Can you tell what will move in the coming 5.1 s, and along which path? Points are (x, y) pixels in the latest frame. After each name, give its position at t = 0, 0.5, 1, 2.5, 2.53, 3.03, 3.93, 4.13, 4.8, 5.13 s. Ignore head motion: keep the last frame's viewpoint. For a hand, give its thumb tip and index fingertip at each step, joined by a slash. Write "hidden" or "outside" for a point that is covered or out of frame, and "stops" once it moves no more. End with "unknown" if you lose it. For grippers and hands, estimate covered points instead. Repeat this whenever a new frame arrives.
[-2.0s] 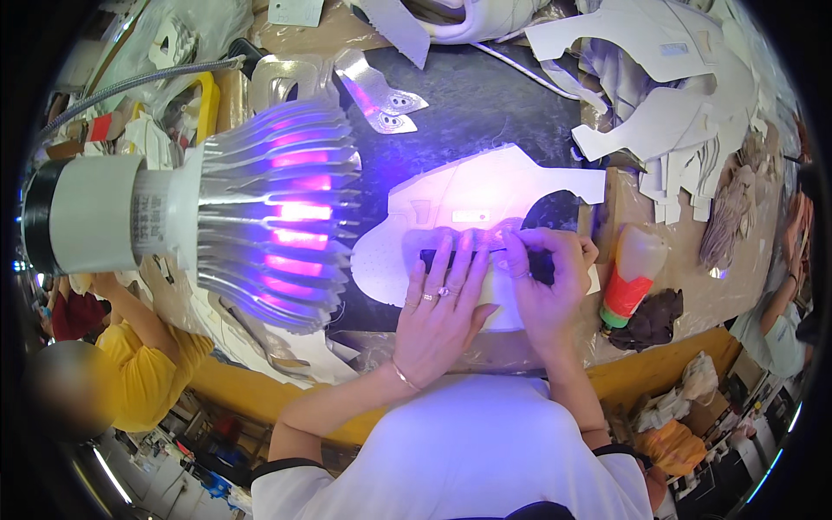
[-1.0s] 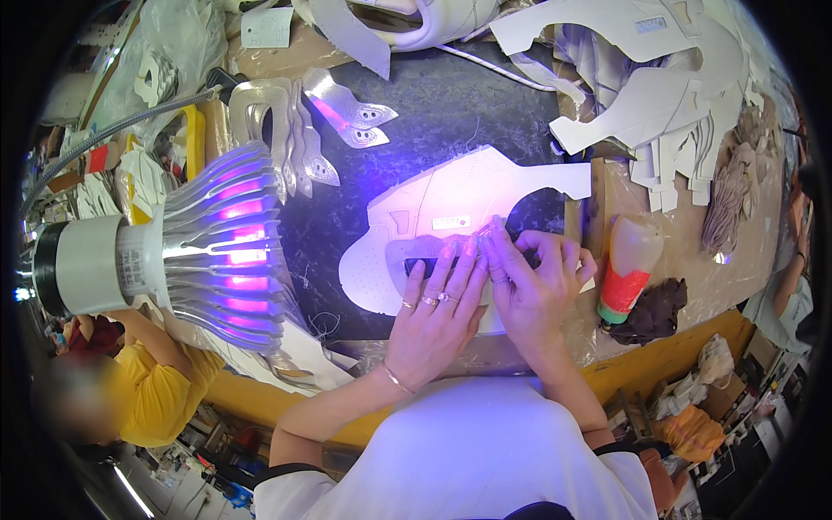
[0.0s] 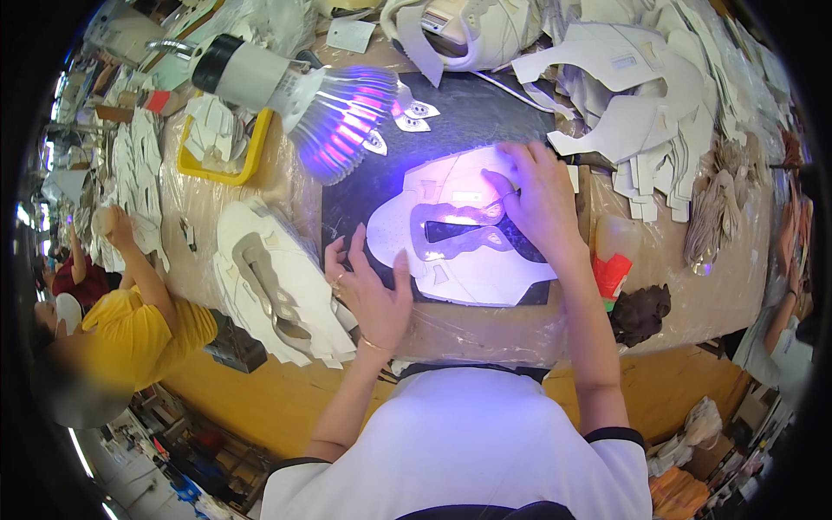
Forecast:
white shoe upper with silver eyelet trim: (462, 227) (466, 232) (457, 264) (465, 235) (465, 234) (463, 233) (478, 261) (478, 264) (478, 263) (485, 262)
left hand: (408, 261)/(368, 232) (389, 239)/(365, 232) (385, 198)/(374, 196) (477, 257)/(485, 224) (478, 257)/(485, 225) (445, 255)/(436, 222) (446, 255)/(425, 221) (468, 264)/(442, 231) (474, 252)/(444, 224) (476, 256)/(444, 225)
right hand: (493, 181)/(504, 161) (516, 154)/(533, 156) (544, 231)/(555, 239) (489, 315)/(490, 282) (490, 315)/(491, 282) (505, 235)/(485, 210) (516, 248)/(513, 231) (470, 239)/(467, 223) (475, 234)/(472, 221) (474, 229)/(473, 211)

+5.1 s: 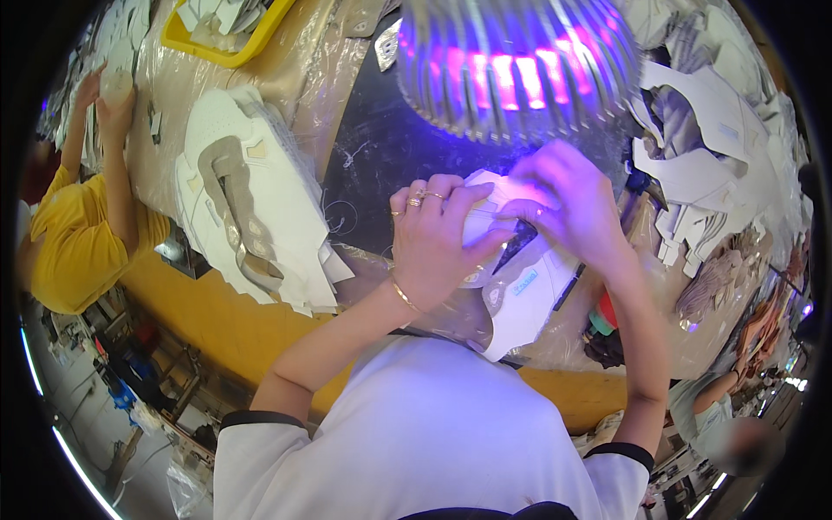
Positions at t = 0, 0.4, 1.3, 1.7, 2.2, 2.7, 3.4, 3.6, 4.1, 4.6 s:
white shoe upper with silver eyelet trim: (516, 248) (513, 247) (505, 246) (514, 186) (500, 196) (488, 188) (488, 187) (481, 191) (478, 197) (496, 195)
left hand: (504, 235)/(485, 189) (497, 236)/(481, 191) (461, 196)/(448, 182) (454, 141)/(448, 99) (540, 188)/(526, 131) (527, 180)/(494, 105) (525, 178)/(499, 106) unknown
right hand: (517, 207)/(523, 187) (534, 243)/(514, 200) (567, 259)/(575, 261) (583, 194)/(589, 194) (558, 202)/(574, 221) (541, 199)/(557, 225) (546, 203)/(557, 228) (547, 204)/(557, 227) (549, 217)/(547, 180) (581, 218)/(596, 202)

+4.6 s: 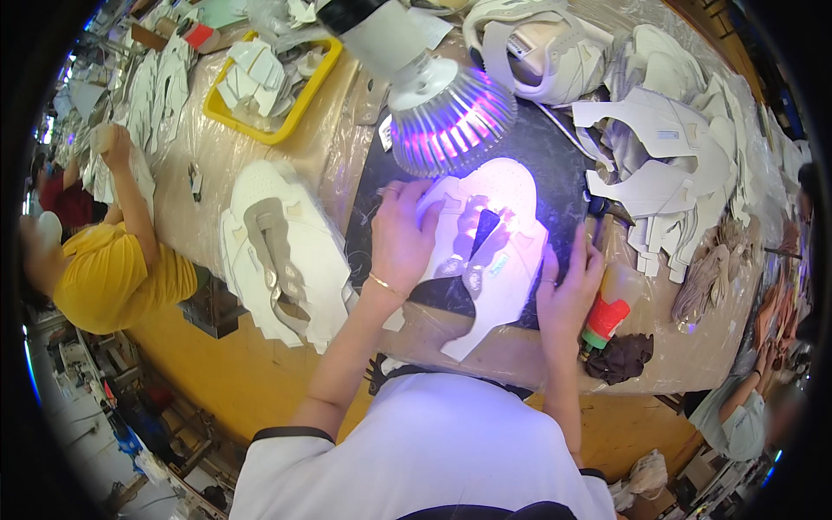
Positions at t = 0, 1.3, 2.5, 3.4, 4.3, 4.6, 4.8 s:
white shoe upper with silver eyelet trim: (481, 240) (493, 278) stops
hammer with wooden handle: (598, 226) (598, 226) (598, 226) (598, 226) (565, 250) (552, 253) (556, 261)
left hand: (435, 206)/(426, 187) (476, 275)/(457, 233) (462, 287)/(472, 257) (462, 270)/(460, 231) (486, 261)/(486, 231) (482, 271)/(483, 241) (478, 269)/(478, 240)
right hand: (555, 248)/(567, 233) (506, 263)/(492, 240) (513, 286)/(520, 266) (586, 248)/(619, 233) (551, 261)/(575, 239) (536, 268)/(560, 246) (534, 275)/(569, 253)

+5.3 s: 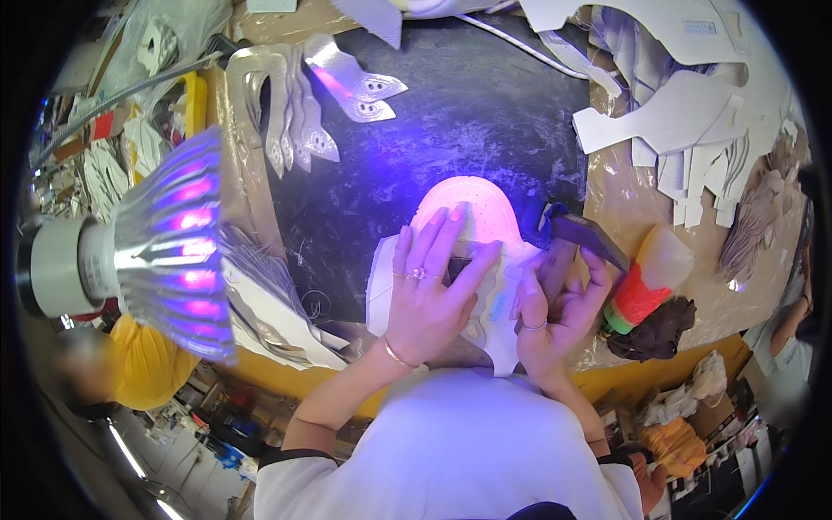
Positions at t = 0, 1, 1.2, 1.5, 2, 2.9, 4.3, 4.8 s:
hammer with wooden handle: (562, 256) (615, 198) (615, 198) (615, 198) (615, 198) (615, 198) (480, 336) (496, 326)
left hand: (465, 279)/(496, 244) (491, 304)/(493, 269) (491, 305)/(492, 271) (493, 307)/(493, 268) (491, 296)/(492, 262) (479, 299)/(481, 268) (438, 318)/(440, 309) (430, 326)/(437, 320)
right hand: (527, 281)/(583, 241) (494, 251)/(511, 245) (493, 250)/(509, 241) (497, 242)/(516, 233) (479, 221)/(524, 206) (534, 226)/(562, 197) (498, 338)/(483, 317) (511, 328)/(508, 299)

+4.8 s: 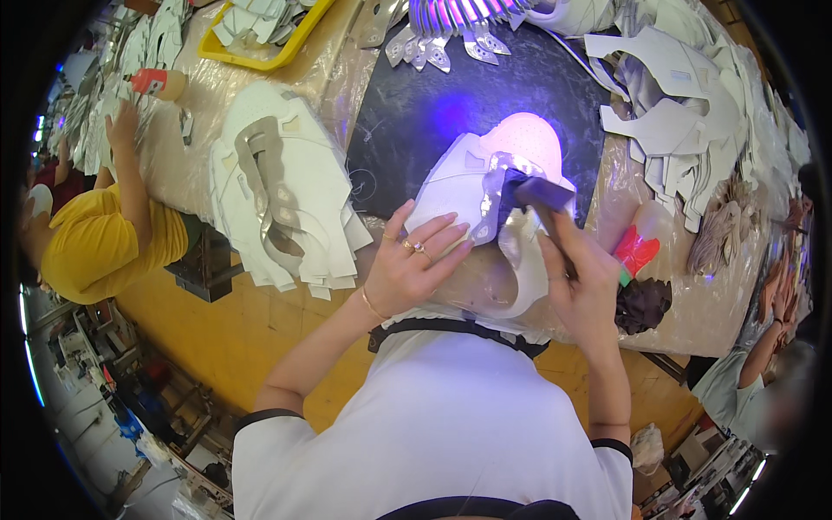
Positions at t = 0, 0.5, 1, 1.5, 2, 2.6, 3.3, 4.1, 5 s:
white shoe upper with silver eyelet trim: (501, 201) (505, 201) (506, 184) (498, 162) (504, 149) stops
hammer with wooden handle: (546, 214) (583, 209) (585, 205) (582, 135) (581, 120) (579, 122) (573, 124) (573, 232) (584, 234)
left hand: (449, 257)/(462, 246) (455, 247)/(479, 223) (469, 233)/(487, 213) (476, 220)/(500, 206) (502, 204)/(528, 194) (497, 208)/(524, 197) (498, 213)/(524, 200) (491, 222)/(521, 202) (496, 221)/(527, 195)
right hand: (546, 240)/(551, 203) (569, 230)/(580, 200) (545, 217)/(582, 205) (556, 149)/(584, 124) (560, 139)/(583, 117) (559, 138)/(582, 117) (539, 138)/(579, 117) (569, 253)/(582, 220) (564, 256)/(576, 218)

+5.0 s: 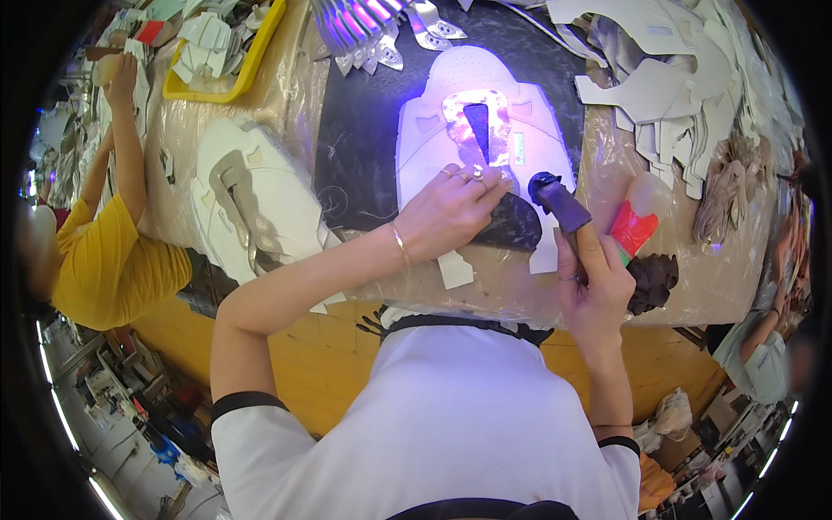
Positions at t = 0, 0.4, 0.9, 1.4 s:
hammer with wooden handle: (569, 221) (544, 185) (555, 162) (541, 152)
right hand: (553, 244)/(561, 204) (541, 200)/(543, 161) (555, 186)/(547, 146) (554, 172)/(548, 135)

